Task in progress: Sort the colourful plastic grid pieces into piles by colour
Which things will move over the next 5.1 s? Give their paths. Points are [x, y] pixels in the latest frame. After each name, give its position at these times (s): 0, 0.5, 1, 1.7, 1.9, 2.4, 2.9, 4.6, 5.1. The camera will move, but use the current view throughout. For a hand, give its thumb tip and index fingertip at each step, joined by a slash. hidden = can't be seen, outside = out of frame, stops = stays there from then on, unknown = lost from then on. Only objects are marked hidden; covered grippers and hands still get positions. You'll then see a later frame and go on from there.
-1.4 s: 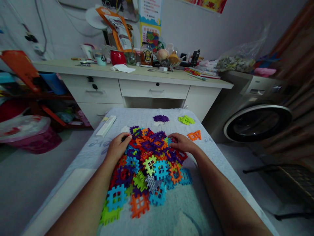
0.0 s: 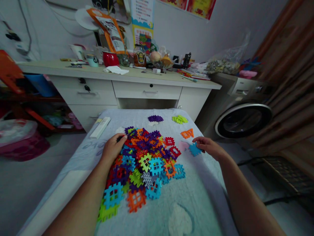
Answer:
solid blue square piece: [195, 149] [198, 154] stops
red window grid piece: [169, 141] [169, 141] [169, 141] [170, 137] [171, 136] [181, 140] [212, 175] [210, 175] [214, 177]
right hand: [196, 146]/[193, 143] [199, 152]/[197, 149] [173, 143]/[171, 137] [170, 136]/[169, 139] [172, 136]/[171, 138] [183, 140]/[180, 138] [210, 168]/[208, 168] [210, 180]/[202, 162] [183, 159]/[175, 150]

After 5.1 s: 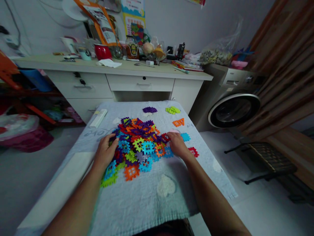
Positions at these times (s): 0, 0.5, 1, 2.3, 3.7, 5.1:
red open frame piece: [166, 137] [179, 133] [195, 150] [187, 149] stops
purple grid piece: hidden [163, 139] [163, 139] [162, 137] [163, 131] [153, 109]
right hand: [172, 142]/[165, 136] [182, 134]/[180, 131] [200, 146]/[197, 145] [166, 144]/[164, 141] [166, 137]/[165, 136] [156, 115]/[156, 111]

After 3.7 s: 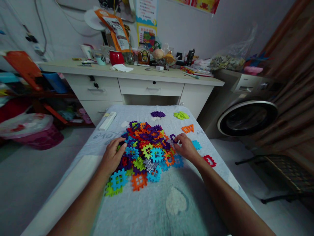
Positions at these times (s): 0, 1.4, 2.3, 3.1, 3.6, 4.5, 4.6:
purple grid piece: [173, 138] [162, 114] stops
lime green grid piece: hidden hidden [165, 132] [181, 114] stops
right hand: [176, 144]/[174, 143] [165, 120]/[165, 115] [166, 130]/[167, 128] [184, 114]/[186, 114] [183, 115]/[182, 112] [167, 137]/[165, 135] [168, 137]/[167, 136]

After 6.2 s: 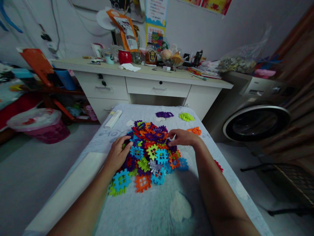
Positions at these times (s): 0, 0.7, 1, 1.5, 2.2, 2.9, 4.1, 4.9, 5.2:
purple open frame piece: [171, 146] [175, 140] [174, 134] [175, 135] [166, 116] [166, 114] stops
small purple grid piece: hidden hidden hidden hidden hidden hidden [165, 120] [158, 113] [157, 113]
right hand: [170, 145]/[168, 139] [177, 139]/[173, 138] [176, 133]/[173, 130] [178, 139]/[175, 132] [167, 120]/[167, 117] [170, 119]/[168, 116] [168, 123]/[168, 122] [160, 116]/[162, 114] [166, 126]/[164, 124]

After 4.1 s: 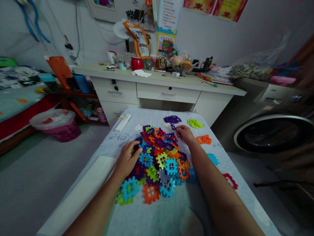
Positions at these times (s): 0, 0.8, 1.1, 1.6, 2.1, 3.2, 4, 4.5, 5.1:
small purple grid piece: [174, 127] [167, 119] stops
purple triangular grid piece: hidden hidden hidden [172, 137] [176, 128] [173, 120] stops
red triangular grid piece: hidden hidden hidden hidden hidden hidden [177, 140] [191, 147] [255, 204]
right hand: [177, 130]/[177, 129] [169, 122]/[171, 120] [175, 132]/[172, 130] [177, 137]/[175, 136] [181, 130]/[182, 129] [176, 128]/[175, 126] [178, 142]/[177, 137] [192, 139]/[193, 137] [230, 172]/[229, 173]

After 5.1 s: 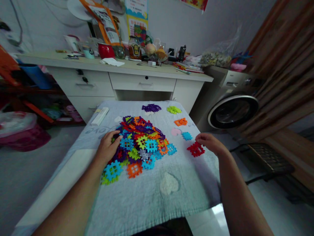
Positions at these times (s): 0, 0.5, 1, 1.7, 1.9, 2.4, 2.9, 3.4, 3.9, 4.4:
blue window grid piece: [171, 149] [171, 149] [172, 149] [181, 137] [188, 134] [186, 134] [186, 134] [190, 132] stops
right hand: [197, 141]/[197, 142] [196, 141]/[194, 140] [173, 146]/[170, 140] [185, 138]/[185, 137] [193, 134]/[193, 133] [190, 138]/[189, 135] [185, 137]/[188, 130] [189, 132]/[193, 127] [170, 146]/[165, 140] [169, 145]/[166, 143]

